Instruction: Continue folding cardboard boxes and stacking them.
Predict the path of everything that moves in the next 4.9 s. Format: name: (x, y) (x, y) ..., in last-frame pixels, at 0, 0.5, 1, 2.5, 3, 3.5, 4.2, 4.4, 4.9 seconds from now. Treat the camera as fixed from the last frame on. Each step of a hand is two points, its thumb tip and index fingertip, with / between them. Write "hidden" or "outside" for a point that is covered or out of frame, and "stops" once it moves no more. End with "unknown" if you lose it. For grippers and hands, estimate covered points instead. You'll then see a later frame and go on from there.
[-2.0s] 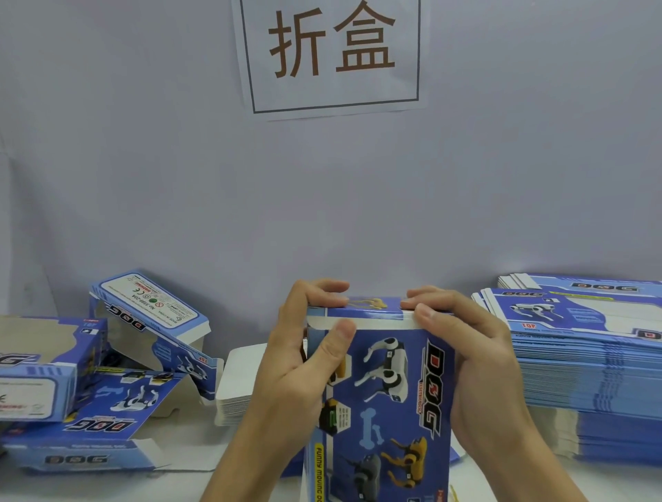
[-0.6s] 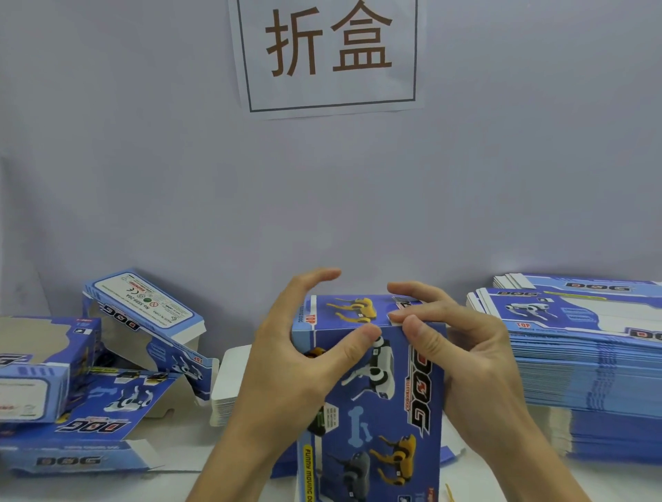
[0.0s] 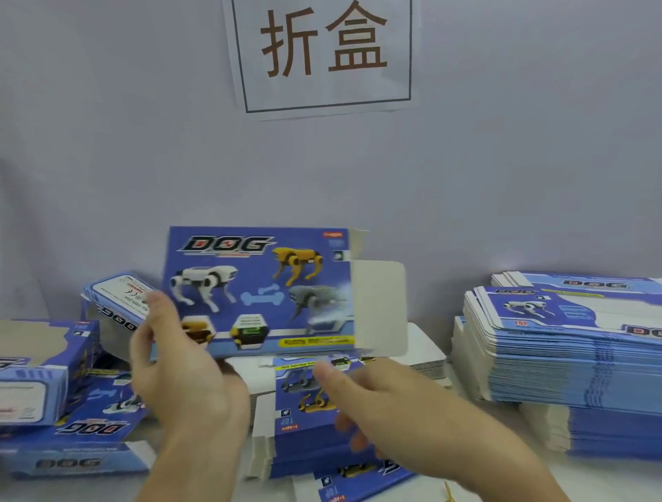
blue robot dog cardboard box: (264, 290) (418, 305) (364, 395) (361, 416) (398, 386) (376, 433) (386, 446) (383, 445) (372, 453)
left hand: (163, 284)/(184, 289) (364, 336)/(345, 327) (319, 315)/(310, 284) (278, 309)/(316, 321) (302, 282)/(327, 286) (313, 347)/(315, 345) (347, 348)/(345, 334) (345, 350)/(345, 332) (339, 354)/(347, 351)
right hand: (308, 351)/(327, 407) (440, 281)/(479, 251) (382, 330)/(402, 278) (425, 320)/(385, 318) (428, 286)/(404, 286) (393, 329)/(376, 328) (388, 339)/(380, 324) (388, 339)/(383, 324) (388, 353)/(389, 354)

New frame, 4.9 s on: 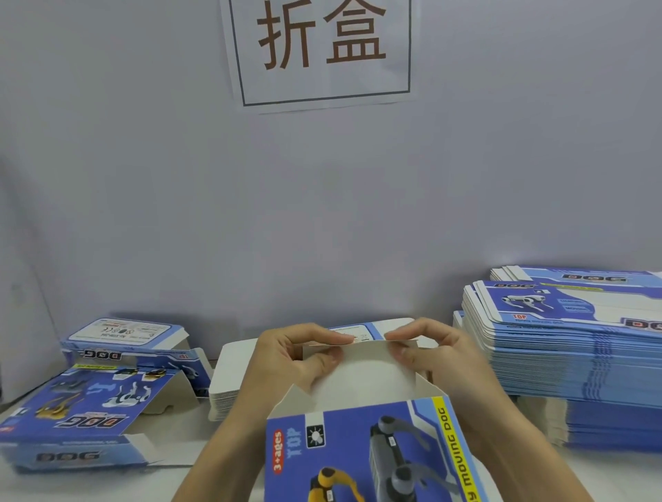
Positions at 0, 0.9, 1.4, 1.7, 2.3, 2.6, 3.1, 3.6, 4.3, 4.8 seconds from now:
blue robot dog cardboard box: (370, 445) (314, 344) hidden hidden hidden hidden hidden hidden hidden hidden
blue robot dog cardboard box: (357, 333) (357, 333) (357, 333) (332, 373) (318, 320) (347, 233) (343, 289) (344, 299) (371, 289) (374, 291)
left hand: (337, 347)/(346, 344) (297, 326)/(305, 323) (338, 403)/(321, 353) (334, 409)/(323, 375) (301, 326)/(311, 325) (308, 268)/(347, 287) (358, 389)/(374, 285) (351, 362)/(342, 282) (324, 346)/(305, 287) (346, 344)/(352, 292)
right hand: (386, 346)/(387, 347) (498, 341)/(494, 308) (455, 344)/(442, 322) (435, 350)/(417, 331) (426, 341)/(408, 325) (354, 311)/(343, 265) (345, 355)/(339, 319) (358, 374)/(338, 352) (416, 371)/(378, 309) (439, 393)/(371, 314)

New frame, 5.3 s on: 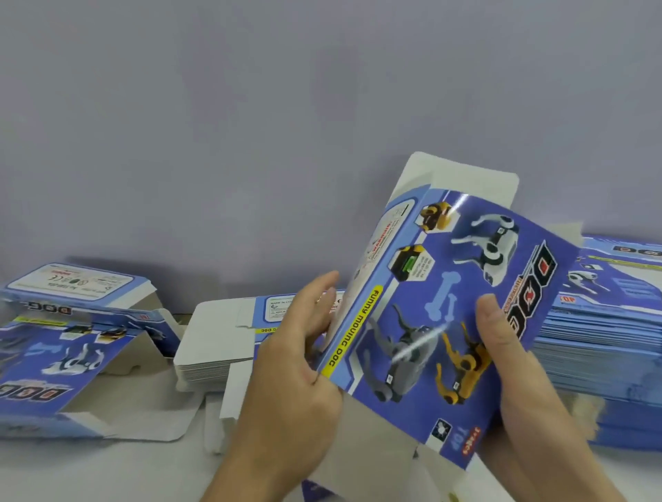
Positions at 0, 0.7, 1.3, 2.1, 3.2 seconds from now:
blue robot dog cardboard box: (440, 311) (360, 364) (406, 357) (383, 394) (385, 433)
left hand: (340, 362)/(357, 282) (342, 319)/(342, 294) (369, 318)/(330, 260) (340, 285)/(300, 233) (307, 298)/(322, 243)
right hand: (506, 298)/(434, 295) (374, 359)/(379, 309) (454, 289)/(461, 240) (413, 316)/(440, 253) (457, 299)/(432, 263)

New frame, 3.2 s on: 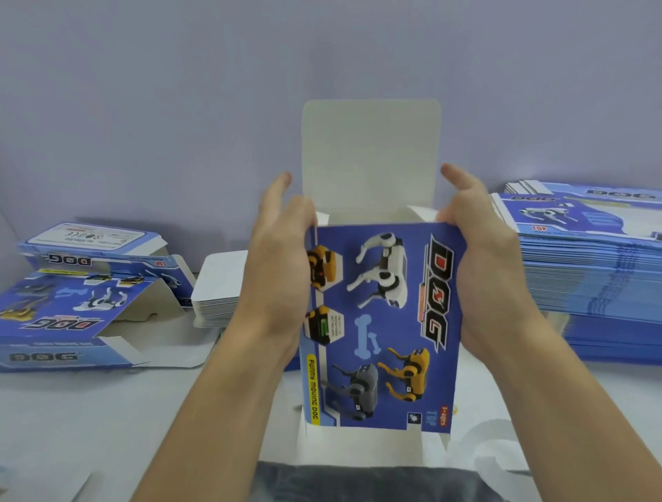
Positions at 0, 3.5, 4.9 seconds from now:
blue robot dog cardboard box: (381, 316) (407, 229) (404, 267)
left hand: (314, 208)/(325, 164) (360, 156)/(322, 76) (328, 131)/(332, 144)
right hand: (439, 202)/(418, 176) (465, 128)/(504, 45) (469, 112)/(435, 131)

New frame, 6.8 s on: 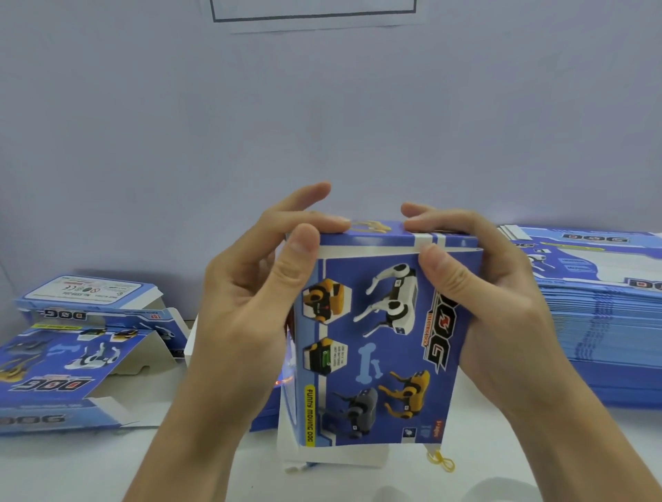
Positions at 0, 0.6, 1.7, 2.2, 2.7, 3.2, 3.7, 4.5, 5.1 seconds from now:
blue robot dog cardboard box: (378, 340) (368, 344) (370, 346) (304, 243) (319, 211) (373, 272) (364, 374) (362, 385) (360, 397)
left hand: (302, 230)/(348, 232) (345, 242)/(345, 219) (359, 255)/(331, 224) (196, 199)/(188, 239) (254, 238)/(273, 244) (301, 246)/(265, 237) (335, 265)/(303, 246) (306, 276)/(330, 295) (283, 279)/(317, 283)
right hand: (425, 250)/(416, 232) (409, 247)/(410, 223) (406, 251)/(405, 247) (424, 222)/(427, 208) (371, 234)/(370, 245) (399, 273)/(438, 218) (390, 278)/(401, 239) (387, 273)/(373, 283) (412, 288)/(390, 291)

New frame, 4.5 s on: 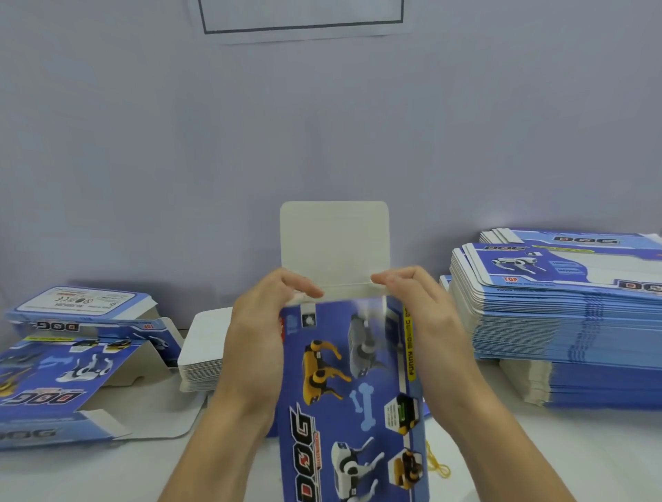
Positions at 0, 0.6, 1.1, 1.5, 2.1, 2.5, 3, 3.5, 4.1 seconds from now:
blue robot dog cardboard box: (354, 393) (352, 405) (353, 398) (391, 395) (364, 422) (350, 434) (368, 396) (373, 370) (216, 197)
left hand: (296, 285)/(321, 302) (274, 288)/(308, 290) (257, 263)/(281, 254) (285, 264)/(310, 277) (329, 314)/(334, 297) (324, 328)/(337, 325) (366, 325)/(353, 280) (327, 266)/(326, 255) (217, 249)/(235, 254)
right hand: (378, 280)/(364, 289) (402, 294)/(381, 298) (370, 291)/(390, 228) (385, 293)/(410, 316) (376, 308)/(369, 292) (372, 322)/(371, 318) (441, 271)/(447, 251) (380, 265)/(385, 250) (512, 259)/(492, 239)

